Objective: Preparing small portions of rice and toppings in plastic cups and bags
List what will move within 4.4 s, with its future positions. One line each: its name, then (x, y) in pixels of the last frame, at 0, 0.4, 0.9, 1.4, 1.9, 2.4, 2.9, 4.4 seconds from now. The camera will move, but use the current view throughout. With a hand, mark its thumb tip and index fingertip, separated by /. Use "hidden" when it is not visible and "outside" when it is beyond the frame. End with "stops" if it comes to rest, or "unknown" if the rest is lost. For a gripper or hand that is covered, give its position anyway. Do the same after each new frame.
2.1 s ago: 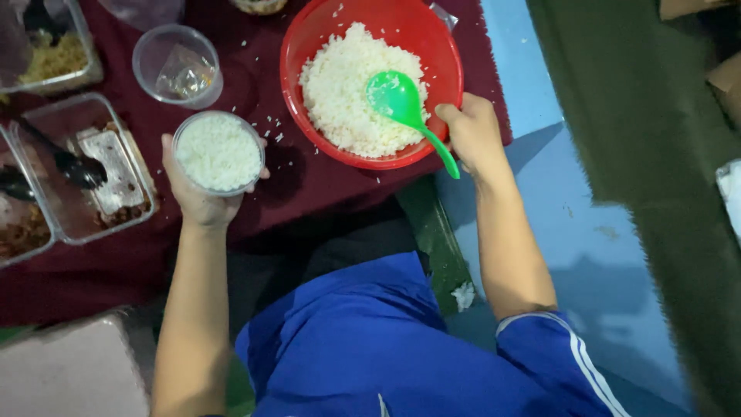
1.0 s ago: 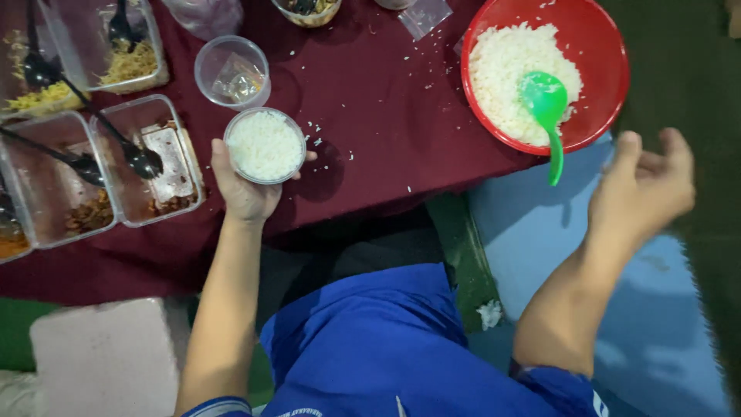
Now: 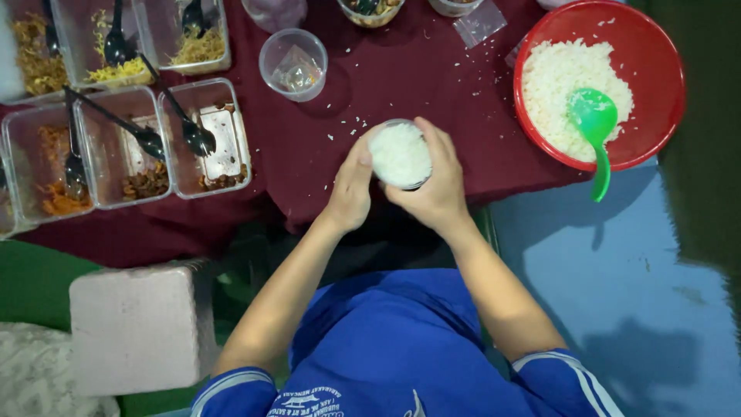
small plastic cup of rice: (399, 154) (461, 110) stops
left hand: (364, 148)/(385, 124) (360, 176)/(346, 139) (356, 179)/(347, 176) (330, 176)/(322, 174) (262, 161)/(257, 159) (148, 188)/(139, 181) (58, 149)/(60, 140) unknown
right hand: (387, 188)/(420, 117) (433, 139)/(488, 87) (441, 159)/(502, 104) (385, 167)/(398, 131) (353, 163)/(357, 132) (360, 165)/(359, 138) (308, 163)/(301, 129) (336, 144)/(333, 104)

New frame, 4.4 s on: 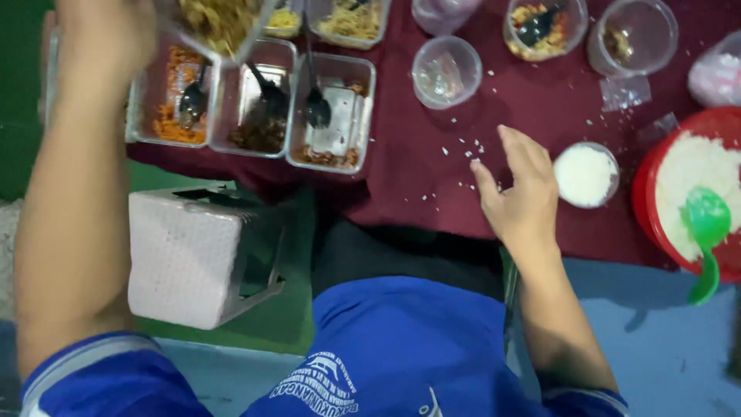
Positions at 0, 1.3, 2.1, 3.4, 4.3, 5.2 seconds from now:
small clear plastic bag: (441, 76) hidden (482, 127) (473, 217) (459, 226) (469, 252)
right hand: (477, 165)/(500, 129) (525, 201)/(547, 179) (511, 201)/(565, 162) (494, 217)/(511, 211) (459, 247)/(467, 238) (479, 249)/(477, 244)

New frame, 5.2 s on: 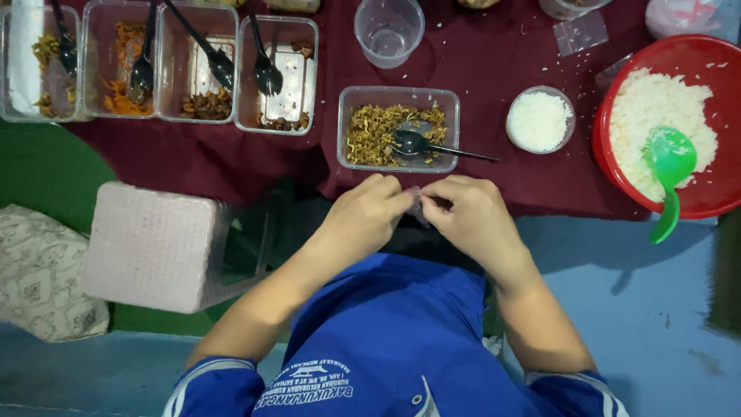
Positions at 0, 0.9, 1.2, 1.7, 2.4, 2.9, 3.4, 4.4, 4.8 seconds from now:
black plastic spork: (435, 147) (435, 147) (435, 147) (435, 147) (435, 147) (435, 147) (435, 147) (448, 118) (434, 120)
small clear plastic bag: (417, 205) (399, 196) (405, 204) (389, 186) (400, 191) (394, 193) (366, 164) (348, 126) (355, 126)
left hand: (401, 203)/(406, 206) (399, 201)/(401, 199) (395, 209)/(399, 207) (388, 194)/(384, 190) (399, 194)/(399, 190) (411, 213)/(404, 165) (389, 188)/(369, 139) (373, 142)/(346, 101) (377, 143)/(352, 102)
right hand: (423, 198)/(421, 194) (414, 208)/(424, 191) (418, 202)/(422, 196) (451, 179)/(458, 173) (404, 196)/(411, 188) (405, 190)/(409, 186) (465, 170)/(480, 166) (476, 120)/(467, 116) (464, 122)/(455, 115)

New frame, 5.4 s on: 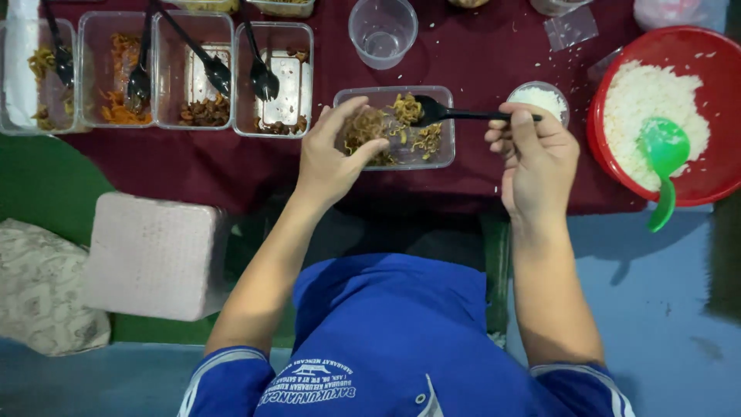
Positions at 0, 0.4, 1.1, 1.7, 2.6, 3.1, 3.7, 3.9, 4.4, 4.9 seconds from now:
black plastic spork: (465, 114) (452, 110) (417, 106) (416, 111) (429, 109) (481, 155) (448, 108) (449, 108) (435, 120) (471, 129)
small clear plastic bag: (366, 125) (381, 127) (387, 130) (385, 129) (381, 121) (386, 115) (394, 128) (395, 129) (392, 132) (345, 124)
left hand: (388, 143)/(364, 97) (402, 146)/(388, 104) (409, 148)/(394, 100) (407, 146)/(395, 97) (392, 126)/(391, 89) (393, 118)/(383, 82) (412, 159)/(396, 94) (415, 158)/(397, 99) (406, 145)/(389, 105) (362, 135)/(340, 102)
right hand: (521, 111)/(506, 106) (489, 94)/(478, 98) (435, 83)/(424, 88) (435, 95)/(420, 96) (446, 109)/(438, 109) (521, 84)/(489, 109) (417, 123)/(419, 121) (415, 119)/(413, 118) (400, 114)/(403, 124) (517, 93)/(494, 95)

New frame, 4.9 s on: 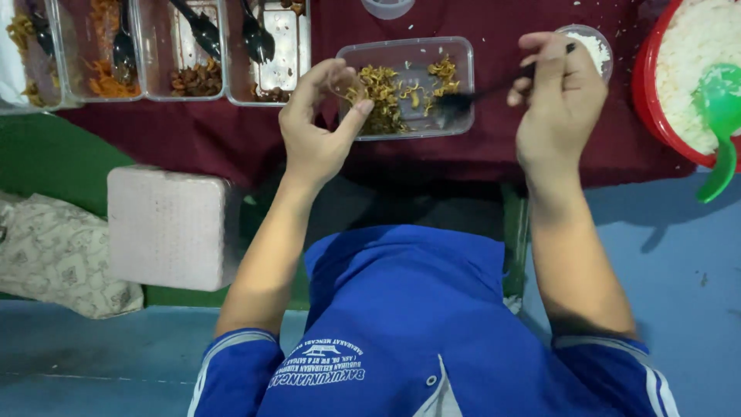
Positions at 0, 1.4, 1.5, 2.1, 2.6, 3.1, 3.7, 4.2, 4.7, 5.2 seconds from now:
black plastic spork: (496, 88) (448, 84) (465, 78) (464, 64) (439, 85) (436, 89) (449, 88) (435, 93) (444, 87) (448, 95)
small clear plastic bag: (348, 89) (353, 86) (360, 88) (379, 84) (381, 82) (386, 93) stops
left hand: (369, 101)/(342, 63) (381, 106)/(347, 57) (385, 105)/(351, 56) (405, 102)/(381, 56) (408, 102)/(382, 56) (414, 107)/(392, 61) (415, 107)/(393, 65) (411, 109)/(393, 60) (403, 105)/(388, 60) (398, 106)/(389, 62)
right hand: (554, 41)/(525, 45) (496, 73)/(481, 75) (520, 71)/(503, 68) (510, 70)/(498, 64) (461, 111)/(460, 100) (457, 100)/(455, 96) (480, 111)/(470, 101) (464, 116)/(456, 105) (475, 110)/(466, 99) (470, 104)/(463, 101)

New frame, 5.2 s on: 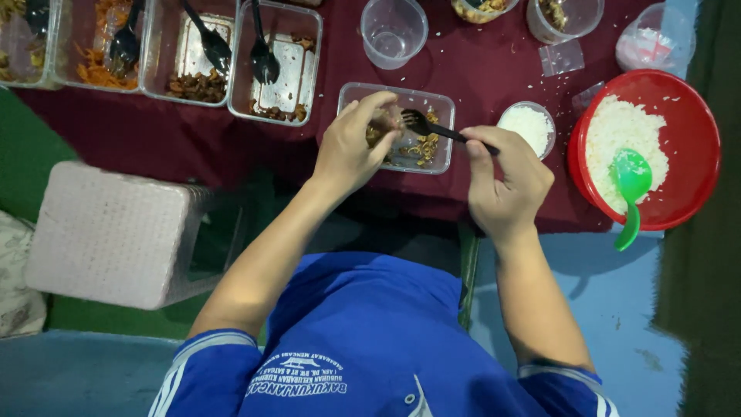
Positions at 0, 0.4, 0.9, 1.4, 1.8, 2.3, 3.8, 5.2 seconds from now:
black plastic spork: (443, 132) (444, 133) (446, 130) (438, 152) (427, 155) stops
small clear plastic bag: (383, 124) (374, 130) (396, 131) (392, 131) (382, 142) (406, 174) (389, 199) (405, 202)
left hand: (392, 138)/(392, 99) (382, 120)/(377, 121) (413, 148)/(400, 103) (409, 149)/(400, 116) (399, 162)/(395, 140) (419, 190)/(410, 170) (385, 198)/(385, 193) (402, 195)/(402, 195)
right hand: (469, 137)/(462, 134) (477, 131)/(467, 130) (490, 127)/(478, 126) (482, 146)/(482, 141) (486, 168)/(514, 150) (409, 181)/(414, 174) (395, 196)/(397, 194) (414, 193)/(416, 191)

